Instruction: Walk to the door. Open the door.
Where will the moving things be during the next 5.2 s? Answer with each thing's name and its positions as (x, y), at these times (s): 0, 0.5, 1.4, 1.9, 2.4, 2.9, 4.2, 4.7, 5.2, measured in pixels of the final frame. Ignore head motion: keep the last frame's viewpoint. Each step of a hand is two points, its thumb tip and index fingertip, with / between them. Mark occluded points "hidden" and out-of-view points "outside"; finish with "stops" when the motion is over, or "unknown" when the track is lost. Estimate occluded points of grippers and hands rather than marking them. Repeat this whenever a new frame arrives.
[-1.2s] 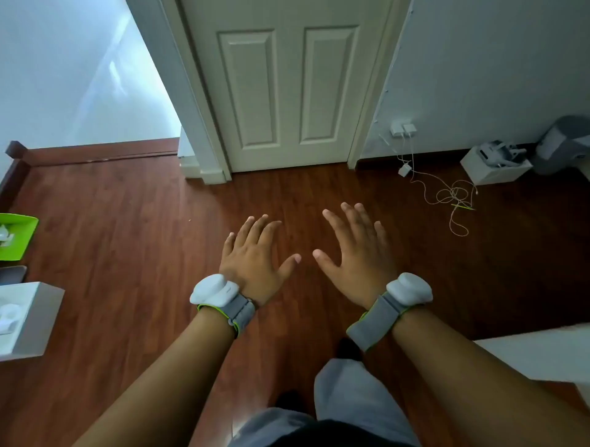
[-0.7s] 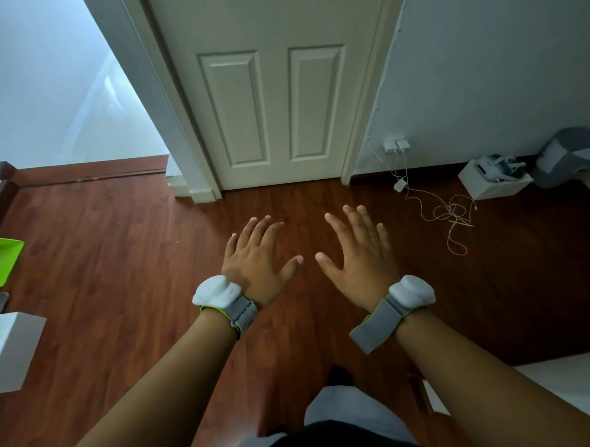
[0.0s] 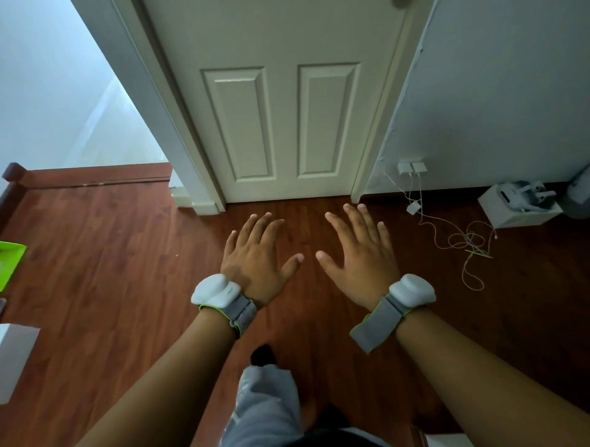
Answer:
white panelled door with metal knob: (281, 83) (281, 83) (281, 83) (281, 83) (281, 83) (281, 83) outside outside outside
left hand: (300, 251)/(280, 216) (252, 184)/(240, 155) (316, 114)/(303, 93) (312, 87)/(300, 69) (293, 52)/(285, 35) outside outside stops
right hand: (320, 251)/(331, 210) (269, 183)/(283, 152) (330, 112)/(341, 87) (324, 85)/(333, 62) (308, 49)/(319, 29) (342, 9)/outside outside outside outside

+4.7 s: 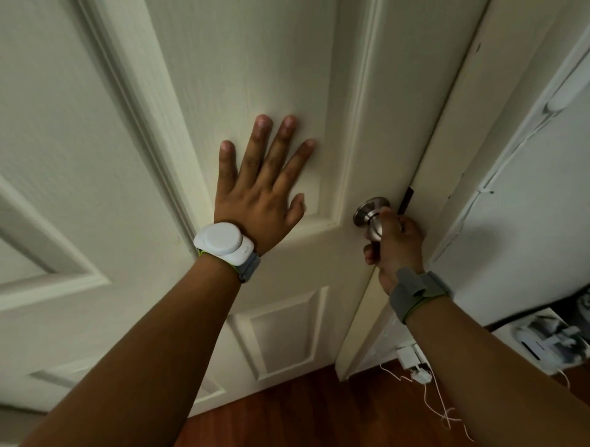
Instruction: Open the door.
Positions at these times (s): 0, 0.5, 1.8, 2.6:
white panelled door with metal knob: (228, 189) (219, 186) (201, 161) (191, 136)
left hand: (302, 185)/(305, 131) (294, 175)/(297, 122) (253, 134)/(255, 84) (255, 118)/(246, 70)
right hand: (383, 208)/(379, 218) (375, 194)/(364, 205) (312, 146)/(321, 149) (299, 140)/(312, 124)

